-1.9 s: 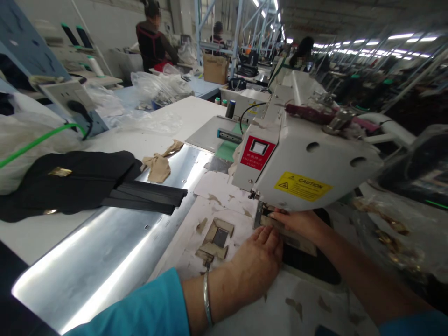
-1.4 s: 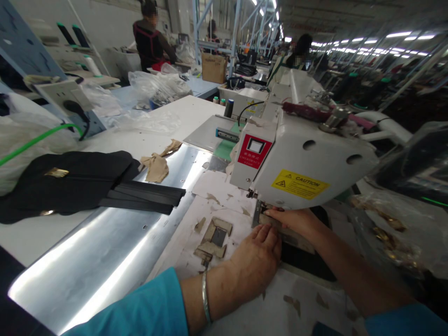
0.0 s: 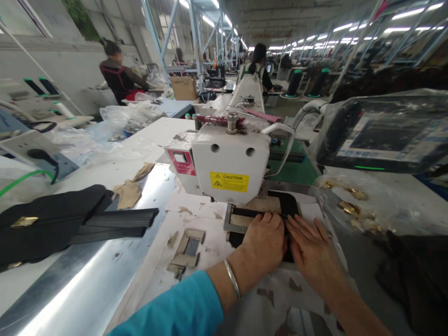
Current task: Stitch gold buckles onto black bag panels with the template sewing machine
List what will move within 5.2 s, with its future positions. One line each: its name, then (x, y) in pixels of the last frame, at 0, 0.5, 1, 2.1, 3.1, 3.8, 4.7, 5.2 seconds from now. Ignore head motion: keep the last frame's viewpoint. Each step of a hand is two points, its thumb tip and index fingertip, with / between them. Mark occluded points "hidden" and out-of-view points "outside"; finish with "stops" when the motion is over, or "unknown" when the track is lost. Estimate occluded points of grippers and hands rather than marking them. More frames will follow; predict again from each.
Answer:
black bag panel with gold buckle: (270, 224) (268, 222) (267, 222) (268, 219) (269, 225) (260, 229) (221, 226) (239, 221)
left hand: (285, 236)/(282, 224) (285, 235)/(282, 224) (287, 235)/(283, 222) (283, 228)/(281, 222) (277, 231)/(279, 229) (234, 241)/(235, 225) (186, 220)/(195, 212) (209, 220)/(215, 211)
right hand: (295, 240)/(284, 224) (297, 243)/(283, 225) (296, 241)/(285, 222) (295, 239)/(284, 222) (295, 238)/(284, 223) (293, 238)/(280, 222) (251, 225)/(237, 213) (270, 223)/(255, 210)

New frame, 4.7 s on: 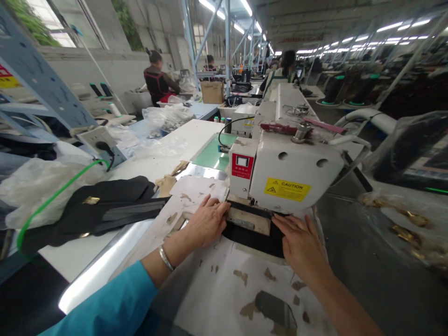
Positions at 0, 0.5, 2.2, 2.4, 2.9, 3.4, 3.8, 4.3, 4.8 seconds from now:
black bag panel with gold buckle: (258, 230) (276, 228) (312, 237) (313, 238) outside outside outside outside outside
left hand: (223, 218)/(231, 212) (245, 222)/(250, 214) (281, 265)/(277, 268) (279, 260)/(277, 261) outside outside outside outside outside
right hand: (289, 234)/(272, 219) (310, 235)/(292, 219) (378, 255)/(371, 248) (392, 292)/(386, 289) (409, 331)/(389, 316) (409, 333)/(387, 314) (407, 335)/(386, 314) outside/(392, 318) outside/(395, 319)

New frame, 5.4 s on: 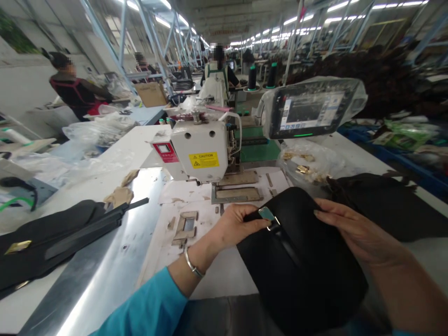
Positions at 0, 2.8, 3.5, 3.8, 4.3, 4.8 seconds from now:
black bag panel with gold buckle: (302, 261) (346, 201) (346, 201) (346, 201) hidden hidden
black bag panel: hidden (267, 245) (237, 193) (236, 192) (233, 192) (233, 188)
left hand: (270, 219)/(267, 219) (250, 281)/(255, 269) (239, 232)/(238, 215) (245, 238)/(237, 216) (245, 241)/(237, 220) (246, 234)/(241, 214)
right hand: (318, 211)/(305, 201) (271, 280)/(257, 254) (268, 211)/(263, 198) (269, 215)/(264, 200) (271, 222)/(262, 203) (270, 223)/(258, 207)

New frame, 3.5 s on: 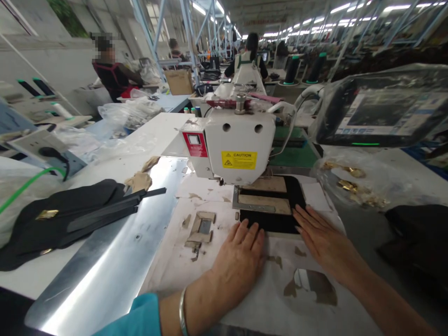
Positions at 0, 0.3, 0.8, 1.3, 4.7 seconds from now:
left hand: (262, 249)/(262, 228) (269, 259)/(261, 229) (269, 262)/(260, 233) (271, 254)/(266, 228) (189, 211)/(192, 210)
right hand: (300, 230)/(293, 212) (299, 235)/(294, 215) (301, 244)/(293, 220) (301, 246)/(288, 224) unknown

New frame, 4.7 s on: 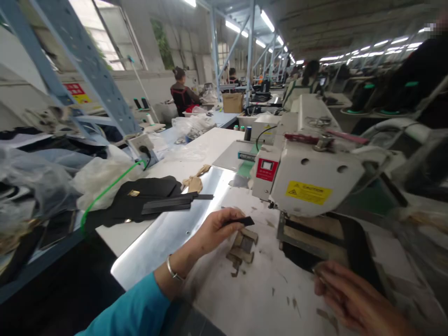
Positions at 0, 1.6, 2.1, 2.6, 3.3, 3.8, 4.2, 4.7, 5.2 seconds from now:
black strap: (242, 222) (324, 237) (326, 236) (322, 235) stops
left hand: (242, 225)/(242, 224) (346, 269)/(327, 230) (341, 263)/(325, 227) (336, 270)/(311, 231) (332, 268)/(303, 229) unknown

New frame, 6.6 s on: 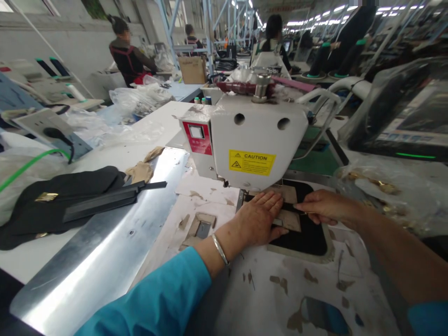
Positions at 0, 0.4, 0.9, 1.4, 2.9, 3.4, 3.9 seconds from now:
black strap: (283, 205) (273, 204) (282, 205) (272, 203) outside outside hidden
black strap: hidden hidden hidden hidden hidden (106, 211) (170, 221)
gold buckle: (298, 207) (301, 207) (299, 208) (300, 208) hidden hidden (253, 252)
left hand: (287, 231)/(283, 199) (304, 235)/(296, 201) (286, 228)/(277, 197) (305, 236)/(291, 201) outside (105, 216)/(108, 211) (154, 228)/(166, 228)

